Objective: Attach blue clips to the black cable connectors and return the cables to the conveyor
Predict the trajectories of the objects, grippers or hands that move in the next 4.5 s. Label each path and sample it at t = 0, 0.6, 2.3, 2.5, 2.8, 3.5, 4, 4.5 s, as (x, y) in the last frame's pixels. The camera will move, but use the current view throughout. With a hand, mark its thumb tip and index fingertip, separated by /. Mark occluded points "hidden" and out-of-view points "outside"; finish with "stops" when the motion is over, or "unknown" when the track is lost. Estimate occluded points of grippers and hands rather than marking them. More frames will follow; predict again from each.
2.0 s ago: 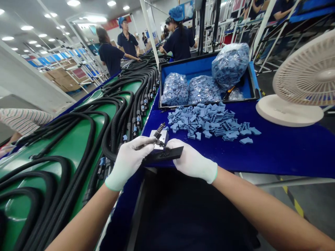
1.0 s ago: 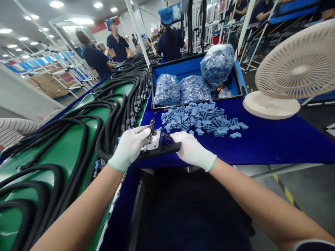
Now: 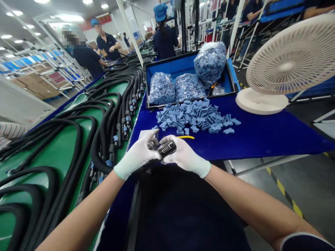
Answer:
black corrugated cable with connector: (158, 149) (98, 138) hidden (81, 217) (81, 217) hidden hidden hidden
black corrugated cable with connector: hidden hidden hidden outside outside (130, 172) (138, 172) (134, 157)
yellow-handled pliers: (183, 138) (183, 138) (183, 138) (183, 138) (183, 138) (183, 138) (171, 141) (142, 144)
left hand: (161, 154)/(159, 130) (119, 132)/(118, 131) unknown
right hand: (165, 159)/(162, 143) (191, 133)/(187, 136) (139, 143)/(140, 142) (140, 145)/(140, 144) (137, 148)/(138, 147) (141, 183)/(138, 181) (178, 147)/(181, 146) (160, 158)/(146, 158)

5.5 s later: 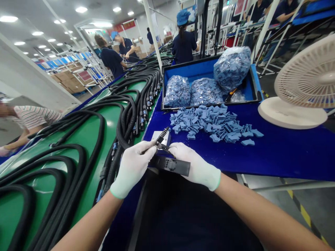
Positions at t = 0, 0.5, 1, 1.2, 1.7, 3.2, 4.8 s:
black corrugated cable with connector: (155, 161) (156, 161) (162, 154) (165, 150) (175, 149) hidden (69, 182)
yellow-handled pliers: (167, 149) (173, 153) (178, 146) hidden hidden (189, 153) (189, 153)
small blue clip: hidden hidden hidden hidden hidden (190, 137) (79, 223)
left hand: (157, 146)/(159, 143) (162, 138)/(163, 133) (166, 134)/(164, 129) (167, 137)/(168, 127) (176, 152)/(181, 149) unknown
right hand: (171, 163)/(167, 158) (170, 160)/(169, 154) (180, 158)/(176, 149) (178, 163)/(175, 143) (180, 161)/(179, 144) (191, 139)/(193, 138) (152, 144)/(153, 144)

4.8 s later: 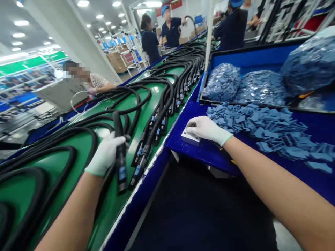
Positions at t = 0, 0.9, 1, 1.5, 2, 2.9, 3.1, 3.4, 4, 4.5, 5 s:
black corrugated cable with connector: hidden (80, 147) (109, 140) (184, 158) (185, 147) (185, 147) (187, 145) (190, 142) (199, 138) (209, 142) (187, 144)
yellow-handled pliers: (229, 150) (229, 150) (229, 150) (229, 150) (215, 141) (213, 143) (213, 144) (209, 140) (226, 147) stops
left hand: (128, 137)/(129, 135) (74, 125)/(83, 127) (95, 117)/(102, 118) (180, 157)/(185, 152) (197, 131)/(194, 127) (209, 121)/(213, 125) (212, 124)/(213, 124) (214, 123)/(209, 119) (215, 132)/(218, 126) (213, 145)/(225, 132) unknown
right hand: (188, 129)/(188, 130) (156, 167)/(151, 146) (146, 184)/(142, 150) (205, 170)/(203, 159) (225, 154)/(218, 153) (217, 151)/(214, 142) (219, 152)/(217, 151) (215, 148)/(213, 147) (219, 152)/(217, 140) (219, 158)/(220, 142) (215, 165)/(213, 147)

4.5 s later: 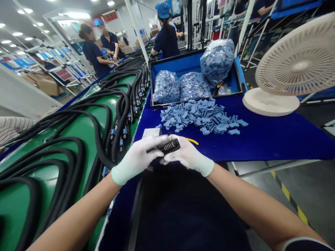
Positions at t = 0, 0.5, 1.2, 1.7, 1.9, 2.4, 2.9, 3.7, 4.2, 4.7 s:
black corrugated cable with connector: (160, 149) (138, 159) (116, 117) (124, 116) (125, 116) (59, 163) (76, 239) hidden hidden hidden
black corrugated cable with connector: hidden hidden hidden hidden hidden hidden outside (81, 176) (135, 184) (129, 177)
yellow-handled pliers: (189, 141) (189, 141) (189, 141) (189, 141) (189, 141) (189, 141) (189, 141) (189, 141) (189, 141) (172, 142)
small blue clip: hidden hidden (175, 125) (140, 133) (137, 134) (75, 184) outside hidden hidden hidden
right hand: (165, 162)/(164, 146) (163, 170)/(159, 153) (173, 126)/(177, 127) (141, 135)/(146, 137) (137, 137)/(146, 138) (143, 141)/(143, 140) (144, 143)/(144, 142) (111, 201)/(100, 188) unknown

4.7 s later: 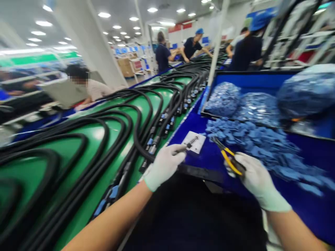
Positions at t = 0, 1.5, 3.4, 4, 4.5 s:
black corrugated cable with connector: (178, 166) (189, 163) (217, 174) (197, 155) (185, 106)
yellow-handled pliers: (229, 158) (206, 159) hidden (249, 163) (249, 163)
left hand: (189, 155)/(191, 149) (197, 150)/(197, 143) (217, 173)/(225, 169) (199, 154)/(201, 157) (201, 112)/(197, 109)
right hand: (240, 157)/(231, 158) (208, 171)/(201, 163) (217, 174)/(220, 155) (215, 179)/(217, 162) (237, 144)/(233, 143)

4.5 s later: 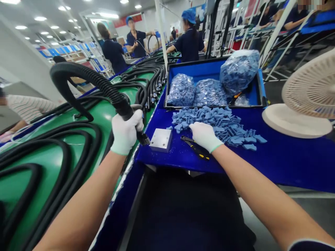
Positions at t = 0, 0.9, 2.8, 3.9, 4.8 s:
black corrugated cable with connector: (125, 110) (143, 112) hidden hidden hidden
black corrugated cable with connector: hidden hidden (88, 144) (152, 162) (156, 162)
yellow-handled pliers: (195, 146) (195, 146) (195, 146) (180, 149) (169, 149)
left hand: (144, 112)/(141, 110) (154, 117)/(153, 114) (80, 124)/(81, 116) (153, 148)/(155, 144) (158, 149)/(162, 148)
right hand: (193, 131)/(191, 131) (151, 135)/(157, 138) (124, 181)/(119, 159) (188, 156)/(179, 155) (177, 165)/(166, 159)

